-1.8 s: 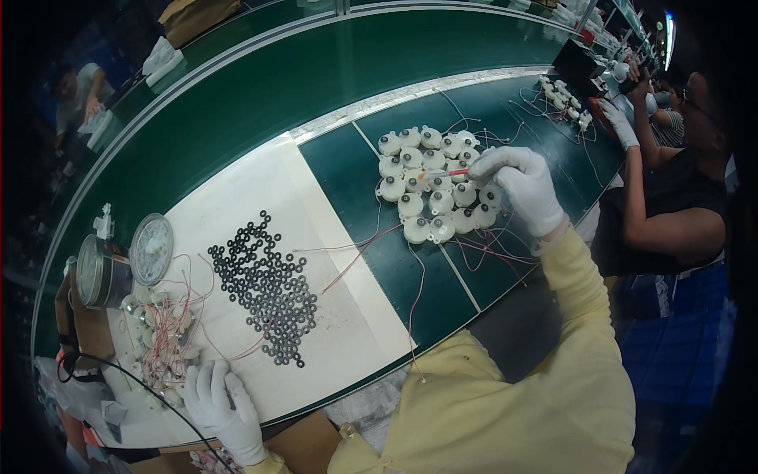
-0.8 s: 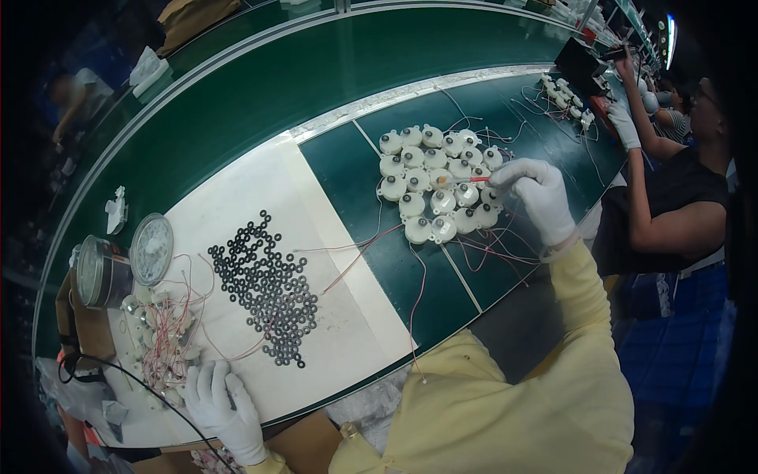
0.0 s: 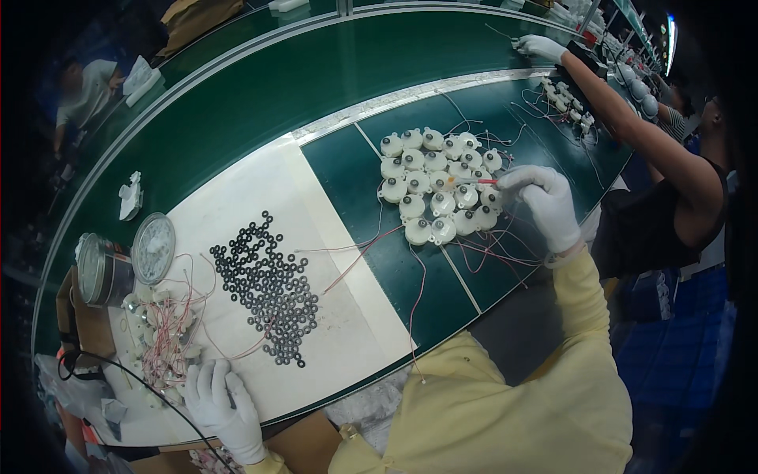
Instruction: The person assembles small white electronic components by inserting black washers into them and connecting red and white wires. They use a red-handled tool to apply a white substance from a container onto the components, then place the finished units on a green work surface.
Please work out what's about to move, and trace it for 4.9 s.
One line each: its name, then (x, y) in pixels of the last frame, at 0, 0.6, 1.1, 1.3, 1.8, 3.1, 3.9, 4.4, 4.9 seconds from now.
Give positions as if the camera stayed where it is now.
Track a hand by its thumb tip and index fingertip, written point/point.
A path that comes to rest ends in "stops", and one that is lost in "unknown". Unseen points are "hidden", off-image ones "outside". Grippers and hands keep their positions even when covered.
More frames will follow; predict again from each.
red-handled brush: (488, 181) (509, 180) (503, 174) (503, 180) (508, 184) (514, 180) (508, 185) (520, 167) (517, 162)
right hand: (522, 191)/(500, 183) (534, 171)/(517, 166) (526, 166)/(509, 160) (525, 177)/(510, 168) (531, 185)/(516, 177) (535, 181)/(520, 171) (529, 185)/(515, 177) (556, 167)/(539, 157) (545, 144)/(527, 147)

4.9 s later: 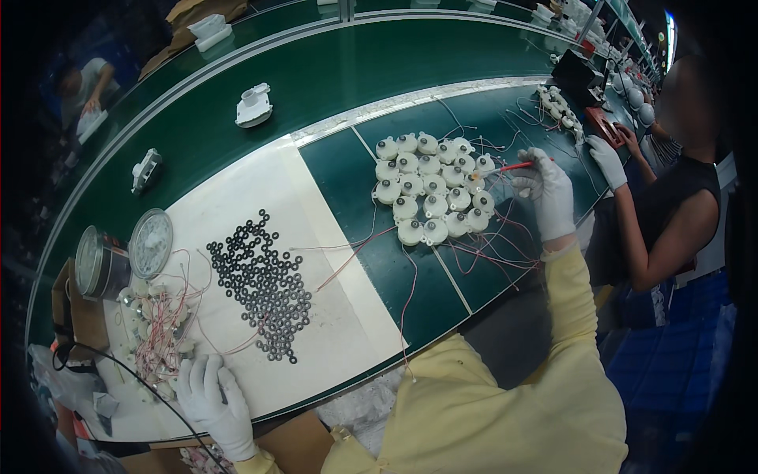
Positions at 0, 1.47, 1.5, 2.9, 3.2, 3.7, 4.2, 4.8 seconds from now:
red-handled brush: (510, 167) (526, 170) (528, 169) (528, 165) (530, 165) (531, 149) (527, 159) (513, 211)
right hand: (538, 150)/(520, 152) (544, 157)/(531, 158) (546, 156)/(533, 158) (547, 155)/(535, 157) (549, 157)/(538, 159) (557, 148)/(545, 143) (558, 162)/(542, 151) (535, 232)/(528, 214)

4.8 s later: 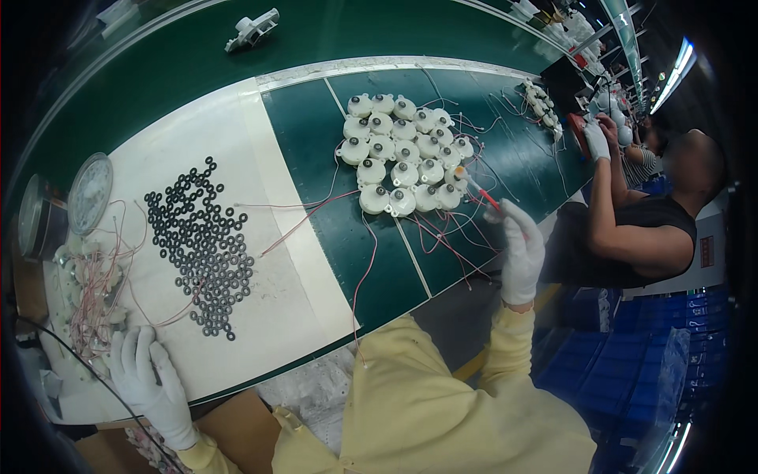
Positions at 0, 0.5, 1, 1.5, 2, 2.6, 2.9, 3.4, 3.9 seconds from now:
red-handled brush: (484, 194) (480, 198) (497, 193) (491, 187) (490, 191) (500, 194) (490, 189) (491, 199) (491, 207)
right hand: (505, 221)/(499, 201) (495, 234)/(489, 212) (522, 225)/(511, 208) (527, 207)/(508, 194) (530, 214)/(509, 201) (535, 222)/(517, 206) (525, 214)/(506, 198) (524, 224)/(506, 213) (525, 233)/(508, 220)

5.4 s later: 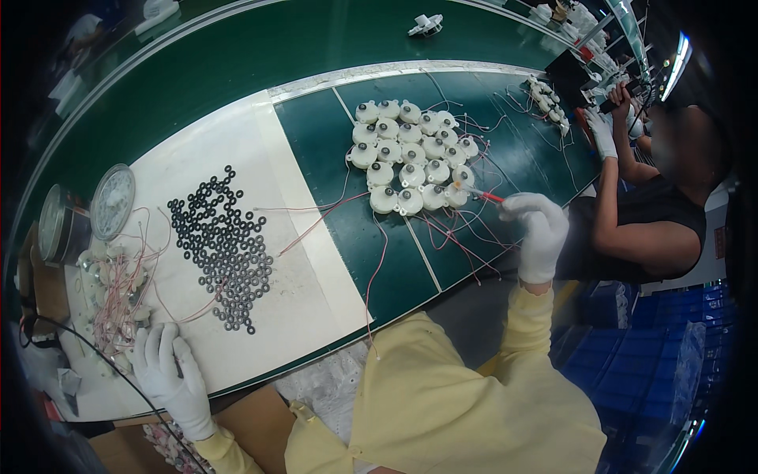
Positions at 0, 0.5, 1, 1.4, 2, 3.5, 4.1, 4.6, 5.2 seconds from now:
red-handled brush: (490, 198) (498, 203) (474, 201) (481, 202) (480, 200) (449, 173) (447, 174) (459, 182) (445, 170)
right hand: (527, 217)/(506, 204) (534, 228)/(514, 213) (512, 222)/(490, 209) (517, 224)/(497, 212) (516, 224)/(495, 212) (488, 189)/(471, 188) (486, 190)/(466, 189) (495, 194)/(476, 195) (487, 180)/(463, 176)

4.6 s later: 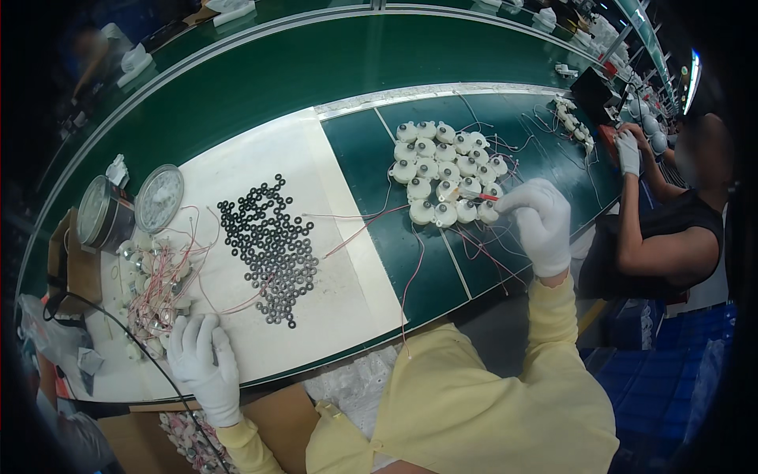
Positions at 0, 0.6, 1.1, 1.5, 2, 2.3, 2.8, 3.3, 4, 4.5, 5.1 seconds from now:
red-handled brush: (489, 198) (477, 186) (479, 193) (449, 185) (457, 189) (449, 188) (463, 206) (464, 213) (477, 214) (487, 213) (483, 219)
right hand: (521, 208)/(504, 210) (514, 195)/(493, 192) (513, 201)/(493, 198) (485, 196)/(460, 192) (492, 196)/(470, 193) (487, 197)/(463, 193) (504, 217)/(481, 213) (502, 226)/(479, 220) (516, 230)/(494, 222) (523, 233)/(502, 223) (519, 240)/(499, 229)

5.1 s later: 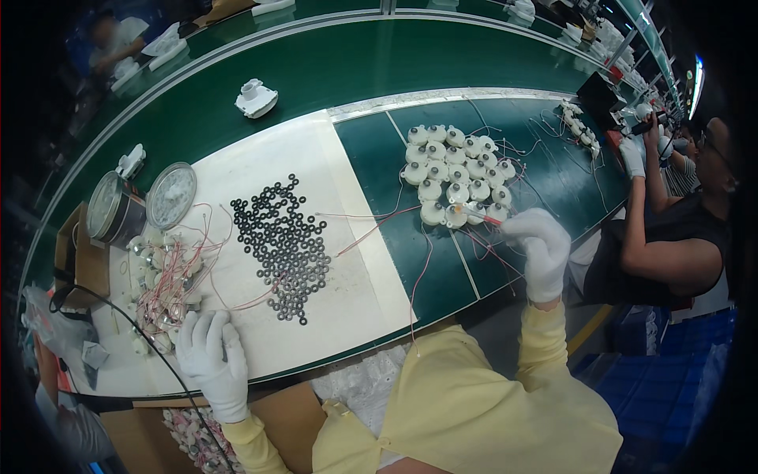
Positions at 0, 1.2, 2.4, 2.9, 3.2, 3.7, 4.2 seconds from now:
red-handled brush: (491, 220) (197, 180) hidden (209, 189) (209, 189) (209, 189) hidden
batch of white wired components with black washers: (456, 174) (456, 174) (456, 174) (456, 174) (459, 176) (520, 156) (579, 135)
left hand: (224, 329)/(220, 315) (225, 350)/(216, 336) (302, 250)/(257, 151) (390, 223)/(371, 151) (391, 215)/(380, 139) (465, 180)/(451, 115) (515, 136)/(498, 109)
right hand: (526, 241)/(507, 230) (200, 185)/(194, 180) (369, 298)/(359, 259) (384, 283)/(380, 246) (383, 283)/(380, 242) (484, 235)/(480, 209) (544, 190)/(545, 186)

